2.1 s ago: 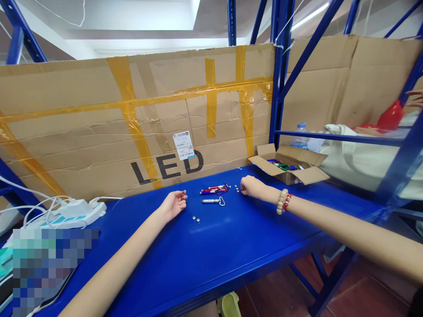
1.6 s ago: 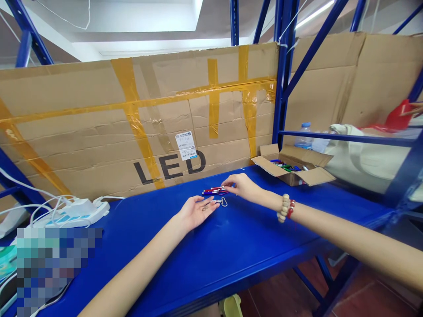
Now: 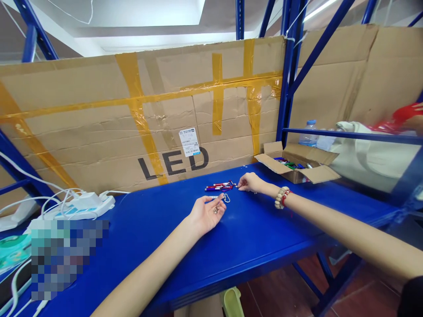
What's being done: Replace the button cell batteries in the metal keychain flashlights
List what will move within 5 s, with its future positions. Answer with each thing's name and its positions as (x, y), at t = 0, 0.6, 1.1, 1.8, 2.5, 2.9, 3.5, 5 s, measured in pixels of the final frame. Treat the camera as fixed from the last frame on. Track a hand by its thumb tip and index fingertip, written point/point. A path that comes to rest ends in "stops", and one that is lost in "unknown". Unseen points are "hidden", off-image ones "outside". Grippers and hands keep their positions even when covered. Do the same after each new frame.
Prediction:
handful of button cell batteries: (215, 210) (221, 205) (222, 205) (224, 211) (214, 209) (204, 205) (203, 210) (221, 220)
left hand: (216, 199)/(223, 193) (224, 196)/(231, 191) (221, 198)/(229, 194) (222, 201)/(232, 199) (212, 201)/(221, 198) (203, 197)/(212, 193) (201, 202)/(209, 197) (216, 217)/(226, 209)
right hand: (240, 190)/(239, 189) (224, 201)/(223, 197) (256, 193)/(254, 193) (228, 205)/(225, 201) (241, 189)/(244, 190) (233, 187)/(233, 184) (232, 185)/(234, 185) (240, 189)/(241, 190)

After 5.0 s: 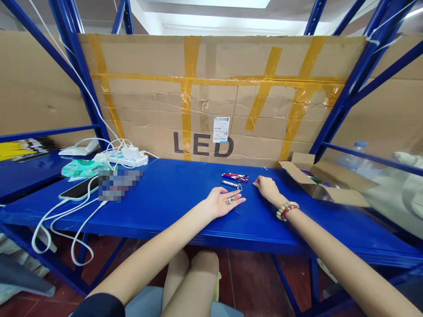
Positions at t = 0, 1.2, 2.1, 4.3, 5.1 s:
handful of button cell batteries: (230, 201) (239, 187) (198, 185) hidden hidden
left hand: (230, 192)/(239, 191) (234, 171)/(239, 173) (197, 179)/(203, 176) (292, 151)/(295, 153) (245, 182)/(243, 173)
right hand: (255, 182)/(255, 184) (237, 178)/(235, 177) (211, 193)/(213, 193) (299, 184)/(295, 184) (248, 179)/(245, 178)

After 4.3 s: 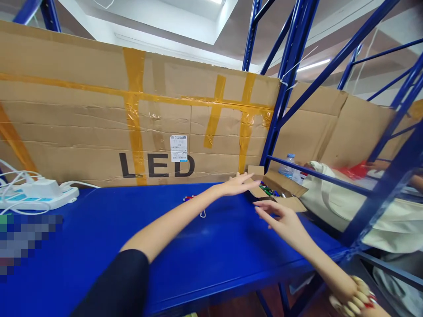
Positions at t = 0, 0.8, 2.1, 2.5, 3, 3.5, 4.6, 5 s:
red keychain flashlight: hidden hidden (124, 205) (123, 206) (161, 200) (168, 205) stops
left hand: (246, 170)/(249, 171) (207, 208)/(206, 195) (117, 200)/(126, 194) (112, 220)/(120, 202) (137, 206)/(143, 196) (167, 201)/(166, 211) (152, 194)/(157, 197) (152, 194)/(158, 197)
right hand: (256, 208)/(253, 205) (211, 201)/(209, 201) (139, 205)/(133, 205) (126, 206)/(128, 207) (164, 202)/(164, 200) (167, 208)/(168, 207) stops

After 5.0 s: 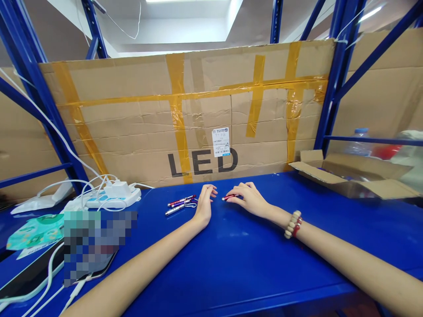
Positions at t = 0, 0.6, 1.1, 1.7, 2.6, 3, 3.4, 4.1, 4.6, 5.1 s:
red keychain flashlight: (231, 197) (231, 195) (258, 187) (264, 185) (263, 192) stops
red keychain flashlight: (177, 203) (177, 203) (177, 203) (180, 201) (222, 210) (219, 205) (227, 200) (225, 204) (225, 204) (228, 200)
left hand: (211, 187)/(216, 190) (211, 186)/(219, 189) (207, 198)/(215, 191) (181, 206)/(176, 204) (228, 212)/(227, 214) (221, 208)/(220, 202) (206, 195)/(209, 193) (205, 192)/(216, 192) (203, 192)/(215, 193) (206, 196)/(214, 195)
right hand: (226, 197)/(225, 199) (226, 198)/(225, 198) (257, 189)/(255, 187) (267, 191)/(262, 186) (220, 204)/(219, 211) (221, 203)/(218, 210) (222, 202)/(223, 207) (221, 206)/(218, 209) (221, 208)/(219, 209) (225, 202)/(223, 203)

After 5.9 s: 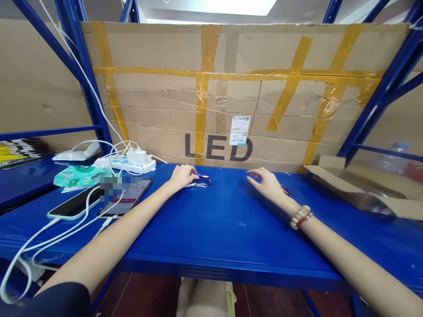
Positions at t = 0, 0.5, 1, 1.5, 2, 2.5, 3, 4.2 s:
red keychain flashlight: (252, 174) (271, 181) stops
blue keychain flashlight: (198, 177) (232, 187) (237, 182) (234, 186) (234, 185) (233, 187) stops
left hand: (201, 177)/(199, 178) (227, 190)/(229, 186) (217, 176)/(220, 177) (217, 175)/(221, 178) stops
right hand: (250, 177)/(247, 174) (228, 187)/(225, 193) (233, 183)/(226, 181) (229, 187)/(224, 186) (230, 186)/(223, 184) (229, 188)/(223, 185) stops

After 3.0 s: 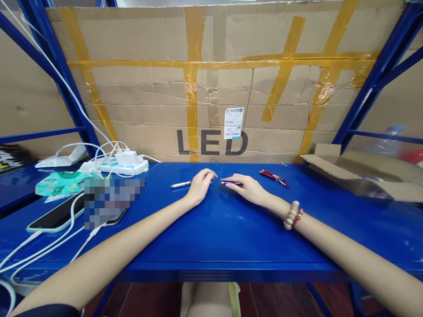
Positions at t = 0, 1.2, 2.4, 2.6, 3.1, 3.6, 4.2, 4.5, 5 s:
silver keychain flashlight: (180, 185) (180, 185) (210, 186) (220, 184) (228, 182) (227, 184) (245, 180) (266, 178) (246, 182)
blue keychain flashlight: (229, 182) (230, 185) (267, 181) (273, 180) stops
left hand: (212, 173)/(217, 178) (212, 173)/(217, 176) (215, 185)/(209, 184) (224, 187)/(218, 185) (222, 182)/(224, 182) (214, 171)/(217, 173) (212, 170)/(217, 176) (213, 171)/(217, 176) (214, 173)/(218, 176)
right hand: (225, 184)/(219, 182) (226, 184)/(219, 185) (245, 173)/(243, 171) (223, 184)/(218, 184) (227, 184)/(223, 185) (225, 185)/(221, 188) (246, 181)/(247, 182) (269, 180)/(271, 180) (261, 175)/(263, 171)

